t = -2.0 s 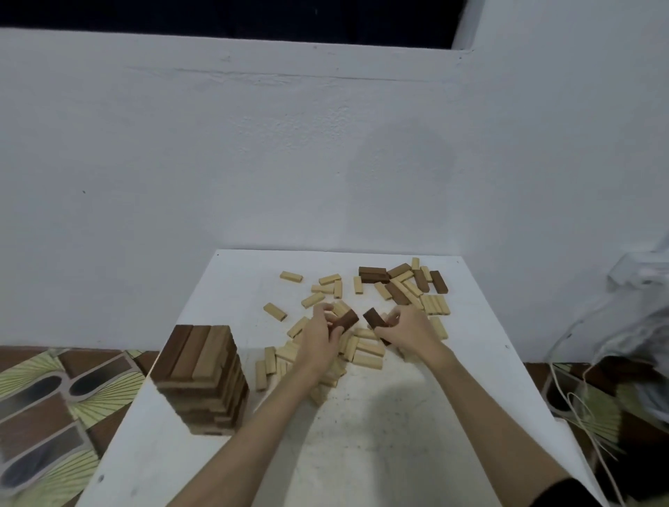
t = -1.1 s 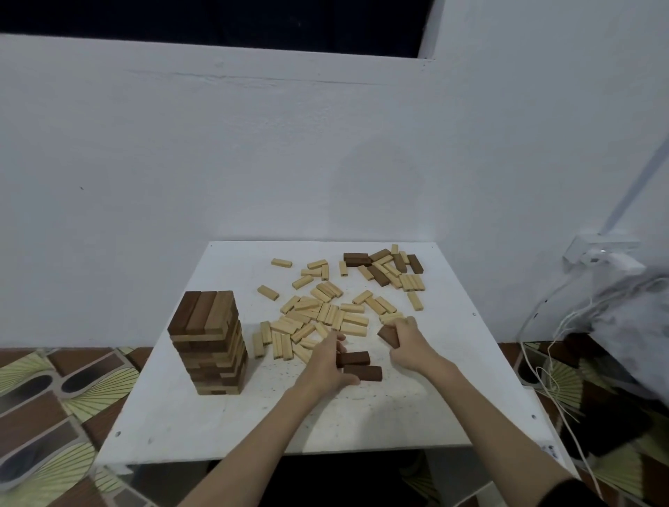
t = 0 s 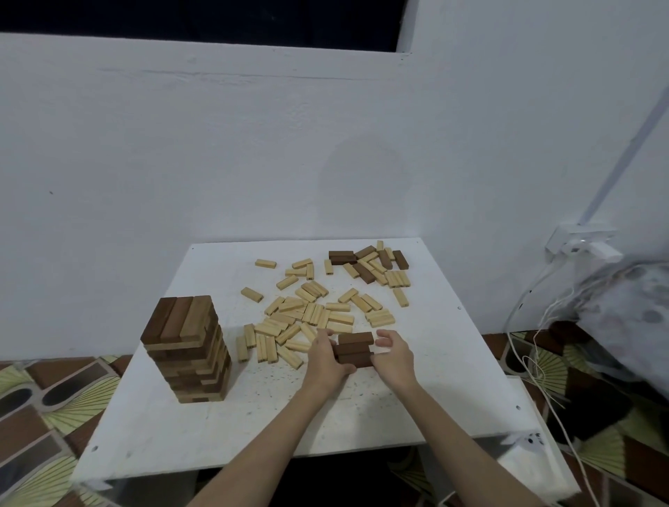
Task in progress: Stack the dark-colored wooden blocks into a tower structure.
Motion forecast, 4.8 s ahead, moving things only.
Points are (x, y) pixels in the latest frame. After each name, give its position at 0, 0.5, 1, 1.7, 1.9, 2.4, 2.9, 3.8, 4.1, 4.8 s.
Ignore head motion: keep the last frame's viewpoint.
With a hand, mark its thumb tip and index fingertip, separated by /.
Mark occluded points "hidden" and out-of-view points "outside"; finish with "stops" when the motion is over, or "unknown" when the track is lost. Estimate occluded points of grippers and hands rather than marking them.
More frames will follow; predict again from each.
dark wooden block: (352, 349) (355, 346) (355, 344) (355, 344) (355, 343) (355, 343) (334, 290) (180, 296) (172, 306) (169, 311)
dark wooden block: (355, 360) (357, 356) (356, 355) (356, 355) (356, 355) (356, 355) (335, 303) (177, 312) (168, 322) (161, 326)
dark wooden block: (355, 338) (355, 336) (354, 333) (354, 333) (354, 333) (354, 334) (334, 280) (184, 282) (177, 292) (175, 298)
left hand: (355, 369)/(335, 334) (350, 367)/(334, 335) (350, 360)/(333, 334) (347, 357)/(332, 331) (347, 357)/(332, 331) (347, 358)/(332, 331) (324, 306)/(305, 275) (165, 316)/(141, 275) (156, 326)/(137, 286) (150, 334)/(147, 252)
right hand: (378, 360)/(377, 334) (378, 352)/(377, 331) (378, 348)/(380, 334) (375, 349)/(377, 330) (375, 349)/(376, 330) (373, 349)/(375, 334) (355, 296)/(360, 278) (209, 299)/(221, 276) (198, 309)/(215, 286) (191, 283)/(222, 238)

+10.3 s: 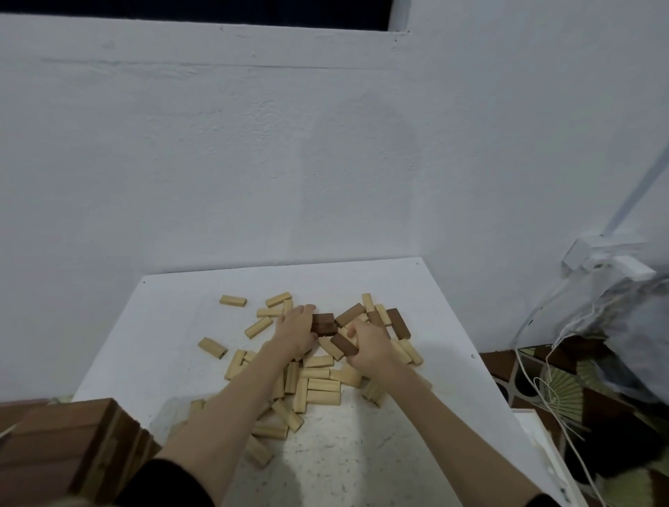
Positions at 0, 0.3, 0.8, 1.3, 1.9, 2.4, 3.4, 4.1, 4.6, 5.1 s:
dark wooden block: (322, 318) (323, 323) (330, 318) (348, 426) (341, 442) (339, 446) (334, 449) stops
dark wooden block: (324, 328) (323, 329) (321, 331) (332, 431) (325, 410) (333, 425) (317, 443) stops
dark wooden block: (345, 345) (344, 345) (366, 336) (375, 404) (379, 445) (364, 454) (349, 443) stops
left hand: (315, 331)/(313, 305) (316, 333)/(304, 315) (301, 337)/(312, 322) (324, 438)/(328, 430) (332, 420)/(311, 404) (321, 420)/(318, 410) (339, 484)/(317, 401) (338, 485)/(319, 394) stops
right hand: (354, 355)/(349, 339) (342, 349)/(349, 333) (371, 342)/(373, 330) (379, 416)/(382, 390) (370, 459)/(392, 428) (367, 463)/(384, 430) (355, 469)/(339, 392) (345, 491)/(334, 388) (340, 484)/(327, 387) (339, 485)/(329, 385)

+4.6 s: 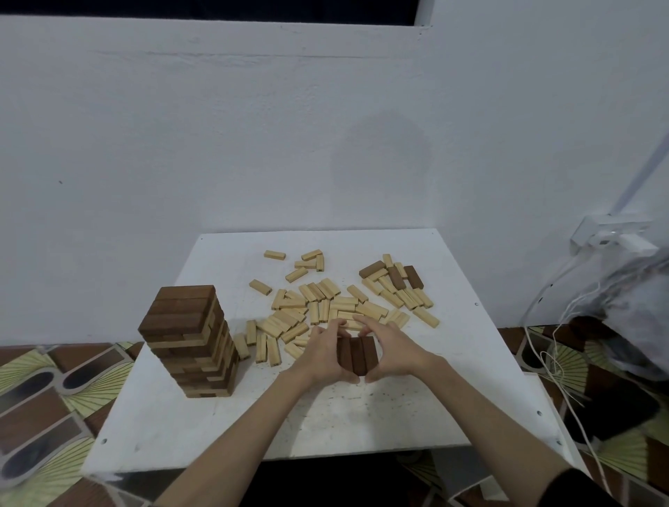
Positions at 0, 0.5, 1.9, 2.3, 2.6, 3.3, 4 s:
dark wooden block: (358, 355) (357, 356) (358, 307) (288, 287) (208, 293) (171, 300) (168, 301)
dark wooden block: (345, 354) (345, 355) (343, 306) (270, 284) (191, 291) (155, 299) (153, 302)
dark wooden block: (370, 354) (370, 355) (374, 307) (303, 285) (224, 293) (184, 300) (183, 302)
left hand: (363, 379)/(347, 320) (362, 380)/(346, 319) (361, 331)/(346, 265) (289, 311)/(279, 237) (214, 319)/(211, 244) (170, 324)/(175, 258) (154, 338)/(168, 268)
right hand: (363, 378)/(354, 314) (362, 379)/(355, 313) (358, 334)/(352, 256) (286, 313)/(283, 225) (208, 319)/(207, 229) (167, 327)/(167, 241) (177, 337)/(191, 249)

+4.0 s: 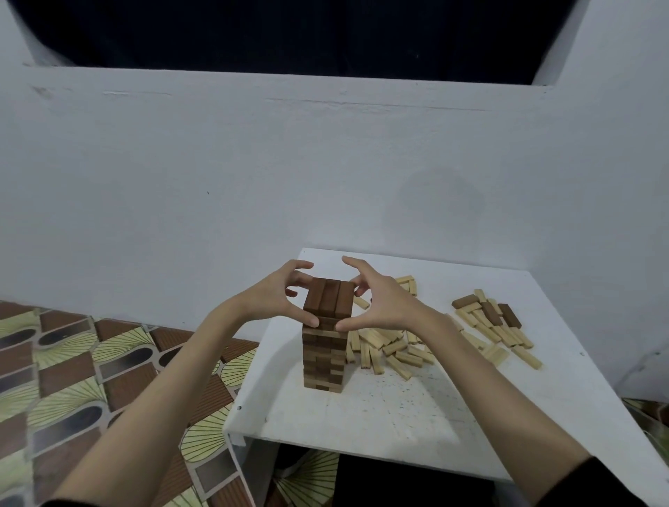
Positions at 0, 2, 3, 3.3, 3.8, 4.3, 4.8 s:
left hand: (320, 323)/(316, 270) (281, 267)/(293, 264) (290, 287)/(308, 278) (289, 289)/(311, 282) (287, 273)/(302, 264) (429, 316)/(433, 303) (460, 304)/(464, 302)
right hand: (332, 326)/(342, 256) (369, 272)/(376, 256) (345, 293)/(360, 274) (341, 293)/(357, 277) (373, 283)/(376, 269) (469, 326)/(461, 318) (526, 317)/(517, 311)

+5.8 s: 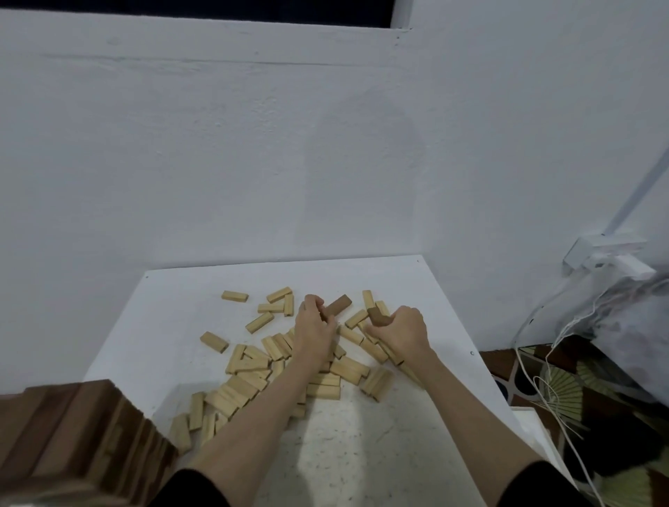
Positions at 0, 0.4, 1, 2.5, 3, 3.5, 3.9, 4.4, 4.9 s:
dark wooden block: (337, 306) (320, 320) (323, 443) (321, 453) (331, 448) stops
dark wooden block: (378, 321) (380, 319) (358, 412) (333, 412) stops
dark wooden block: (377, 318) (367, 311) (330, 408) (323, 435) (326, 429) stops
left hand: (329, 314)/(324, 304) (313, 328)/(306, 318) (300, 440)/(301, 415) (310, 462)/(304, 415) (315, 465)/(303, 414) (311, 458)/(302, 413) (308, 455)/(300, 413) stops
right hand: (362, 325)/(389, 329) (372, 325)/(383, 338) (341, 418)/(348, 427) (356, 424)/(347, 389) (356, 437)/(356, 397) (354, 435)/(356, 403) (360, 435)/(359, 406) (357, 437)/(359, 407) (354, 434)/(356, 405)

